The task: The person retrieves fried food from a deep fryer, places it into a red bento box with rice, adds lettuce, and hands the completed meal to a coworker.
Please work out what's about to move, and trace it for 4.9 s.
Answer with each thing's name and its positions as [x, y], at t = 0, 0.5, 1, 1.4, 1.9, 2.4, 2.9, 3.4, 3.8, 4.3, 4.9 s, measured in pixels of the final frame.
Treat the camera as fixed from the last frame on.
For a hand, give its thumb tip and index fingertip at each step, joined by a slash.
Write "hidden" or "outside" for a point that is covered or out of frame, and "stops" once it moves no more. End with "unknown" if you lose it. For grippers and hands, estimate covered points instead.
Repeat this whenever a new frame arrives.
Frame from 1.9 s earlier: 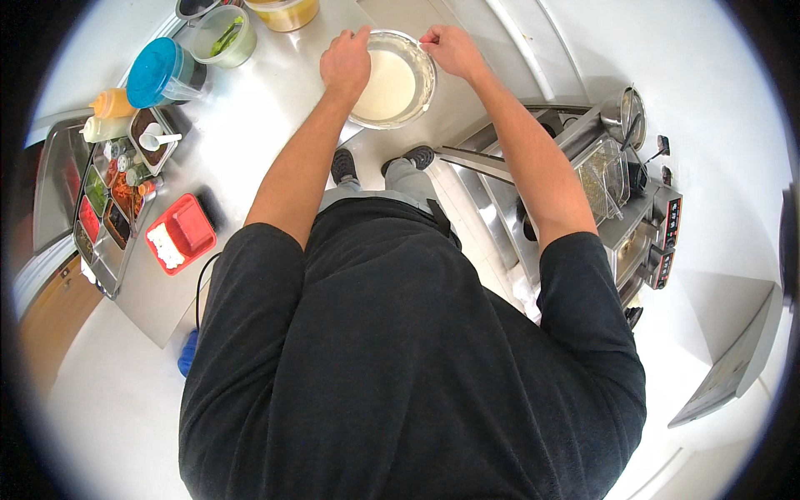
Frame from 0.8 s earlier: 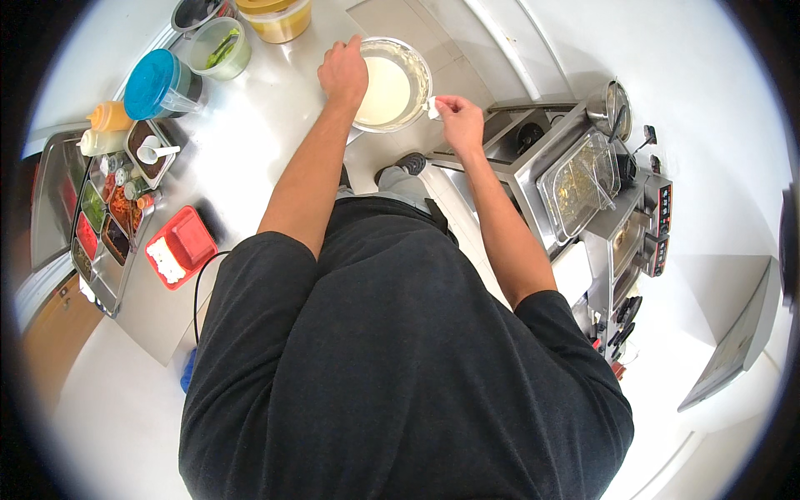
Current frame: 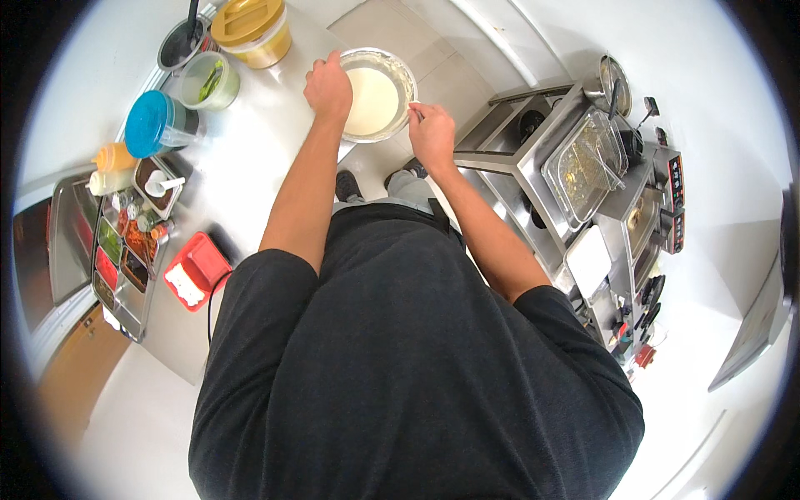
metal bowl of batter: [371, 95] [368, 99] [366, 99] [364, 100] [346, 97] [463, 179] [581, 312] [599, 335] [596, 337] [570, 324] [504, 251]
crumpled white paper towel: [412, 110] [409, 124] [402, 136] [376, 159] [459, 177] [502, 300] [490, 340] [553, 366] hidden hidden hidden
right hand: [412, 112]/[413, 107] [411, 119]/[410, 115] [405, 126]/[405, 124] [384, 151]/[378, 150] [465, 177]/[457, 164] [507, 298]/[504, 292] [493, 343]/[493, 340] [552, 367]/[550, 366] [598, 367]/[597, 365] [667, 254]/[670, 247] [671, 185]/[676, 185]

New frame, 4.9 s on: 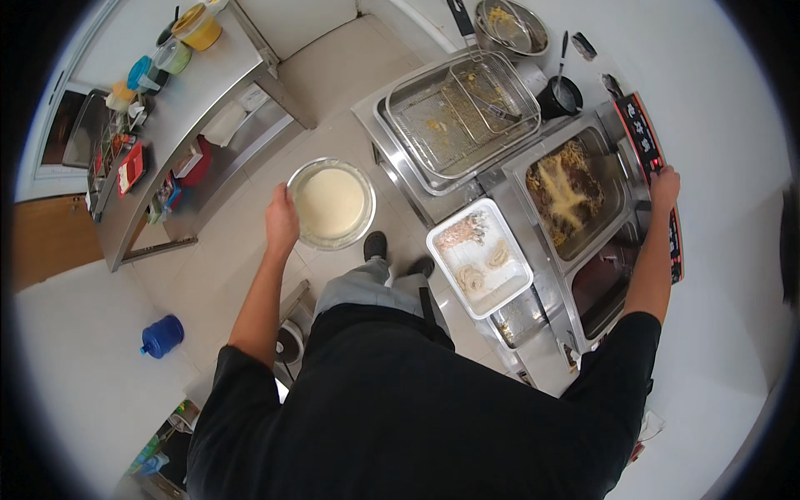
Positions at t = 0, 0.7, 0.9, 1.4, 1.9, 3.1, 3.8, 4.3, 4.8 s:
metal bowl of batter: [330, 204] [389, 196] hidden hidden hidden hidden hidden hidden hidden
metal tongs: [492, 106] [492, 106] [492, 106] [487, 81] [571, 201] [523, 118] [571, 204] [539, 111] [573, 228]
fried tempura shrimp: hidden hidden hidden hidden hidden hidden [554, 190] [512, 102] [489, 108]
left hand: [289, 192]/[287, 185] [376, 176]/[376, 170] [400, 179]/[401, 171] [383, 182]/[384, 179] [273, 183]/[274, 183] [297, 169]/[297, 167] [308, 164]/[307, 164] [300, 173]/[299, 174] [298, 181]/[296, 182]
right hand: [655, 173]/[663, 173] [572, 144]/[581, 153] [478, 97]/[523, 117] [495, 91]/[526, 122] [581, 220]/[588, 223] [537, 143]/[540, 147] [573, 224]/[586, 226] [548, 135]/[559, 138] [583, 230]/[587, 243]

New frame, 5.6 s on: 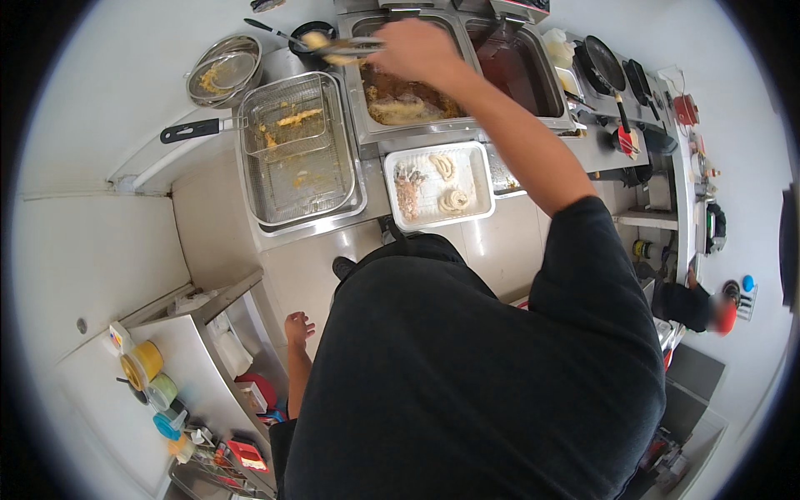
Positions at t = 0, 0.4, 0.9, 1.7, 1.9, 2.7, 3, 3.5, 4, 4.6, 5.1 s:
metal tongs: [350, 47] [393, 64] [426, 82] [400, 60] [432, 109] [419, 62] [311, 99] [309, 180] [308, 195] stops
round mesh skimmer: [229, 72] [229, 72] [229, 72] [229, 72] [229, 72] [229, 72] [229, 72] [229, 72] [229, 72] [227, 73] [316, 12]
fried tempura shrimp: [328, 49] [278, 135] stops
fried tempura shrimp: hidden hidden [393, 78] [299, 106] stops
fried tempura shrimp: hidden hidden hidden hidden hidden [395, 66] [294, 105] [306, 127] stops
left hand: [302, 312]/[301, 312] [299, 307]/[300, 306] [295, 301]/[295, 301] [309, 316]/[309, 317] [309, 314]/[309, 315] [305, 304]/[304, 304] [304, 315]/[303, 315] [306, 256]/[307, 249] [300, 296]/[299, 291] [310, 335]/[308, 331] [302, 320]/[301, 317]
right hand: [374, 64]/[386, 50] [414, 64]/[411, 58] [450, 92]/[454, 83] [426, 67]/[432, 52] [453, 102]/[456, 89] [439, 70]/[444, 58] [334, 90]/[338, 81] [328, 201]/[352, 178] [266, 131]/[279, 120] [263, 72]/[268, 69] [417, 56]/[400, 29]

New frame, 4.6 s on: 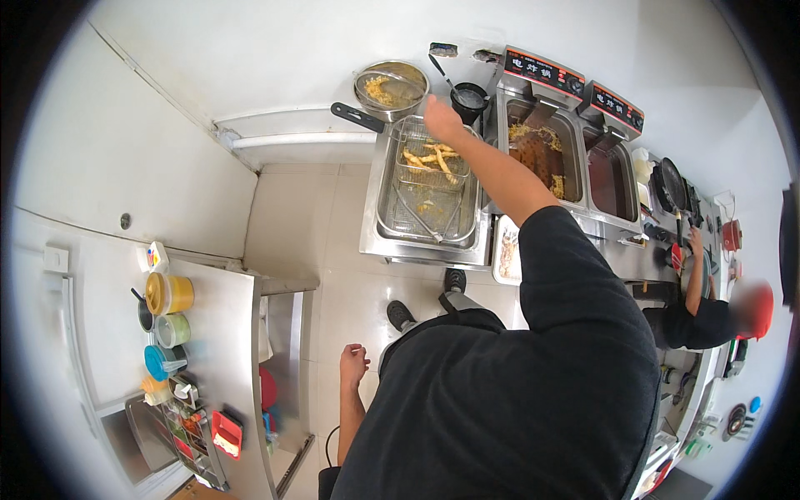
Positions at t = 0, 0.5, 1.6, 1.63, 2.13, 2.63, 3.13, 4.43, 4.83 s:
round mesh skimmer: [396, 90] [505, 81] [530, 125] [529, 128] [561, 144] [561, 138] [551, 143] [537, 138] [552, 133]
left hand: [363, 349]/[360, 346] [359, 334]/[357, 332] [380, 323]/[378, 323] [380, 324]/[379, 324] [377, 340]/[377, 339] [380, 333]/[380, 331] [377, 345]/[377, 345] [373, 331]/[371, 330] [373, 347]/[371, 346]
right hand: [429, 106]/[432, 105] [561, 144]/[554, 120] [566, 174]/[560, 151] [562, 176]/[556, 153] [606, 185]/[593, 169] [575, 146]/[574, 148] [584, 158]/[581, 152] [598, 154]/[577, 141] [591, 147]/[579, 138]

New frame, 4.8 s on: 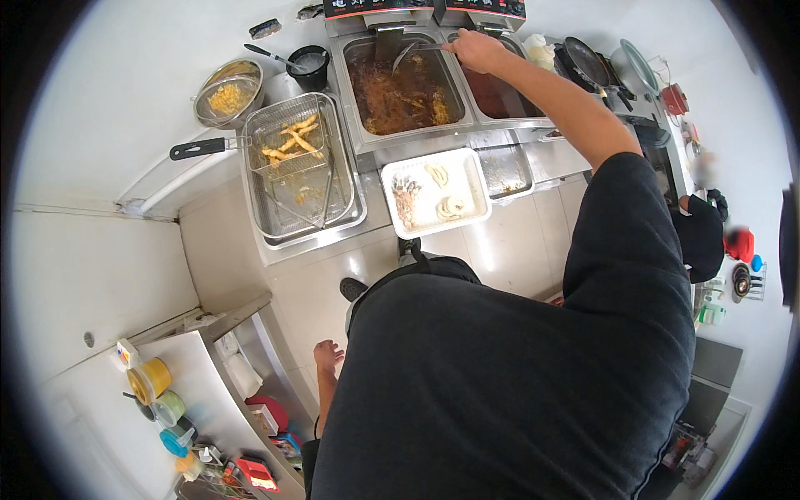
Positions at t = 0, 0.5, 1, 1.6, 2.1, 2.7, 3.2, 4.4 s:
round mesh skimmer: [408, 56] [426, 104] [393, 97] [388, 116] [403, 64] [424, 110] [401, 70] [397, 72]
right hand: [461, 53]/[444, 49] [472, 92]/[477, 91] [454, 116]/[454, 118] [474, 109]/[466, 108] [482, 46]/[471, 39] [493, 74]/[486, 75] [467, 65]/[472, 64] [490, 69]/[482, 68]

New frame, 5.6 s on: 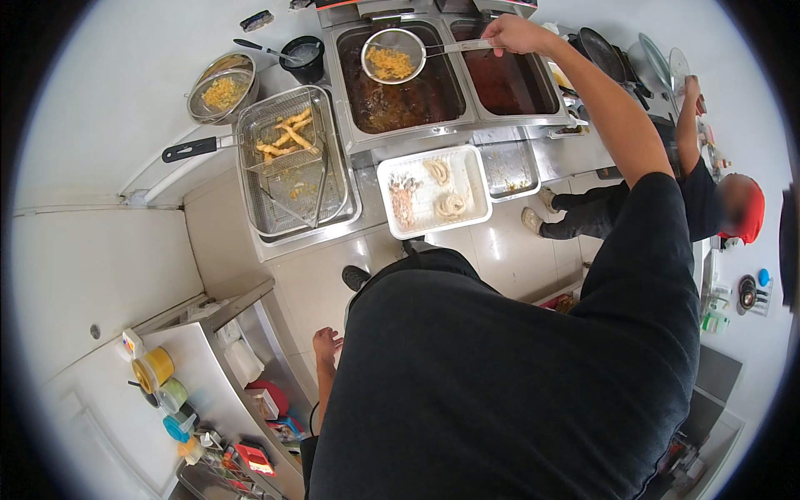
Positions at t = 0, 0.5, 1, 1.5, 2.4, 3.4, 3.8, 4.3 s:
round mesh skimmer: [392, 56] [384, 84] [388, 94] hidden hidden [403, 31] hidden hidden
left hand: [328, 328]/[329, 327] [339, 333]/[339, 332] [332, 332]/[333, 332] [303, 303]/[303, 303] [298, 297]/[299, 297] [308, 300]/[310, 299] [301, 298]/[303, 298] [301, 300]/[303, 299]
right hand: [491, 43]/[484, 43] [470, 74]/[462, 71] [494, 86]/[488, 88] [578, 14]/[569, 13] [582, 32]/[572, 22] [511, 74]/[505, 73] outside [561, 12]/[550, 6]

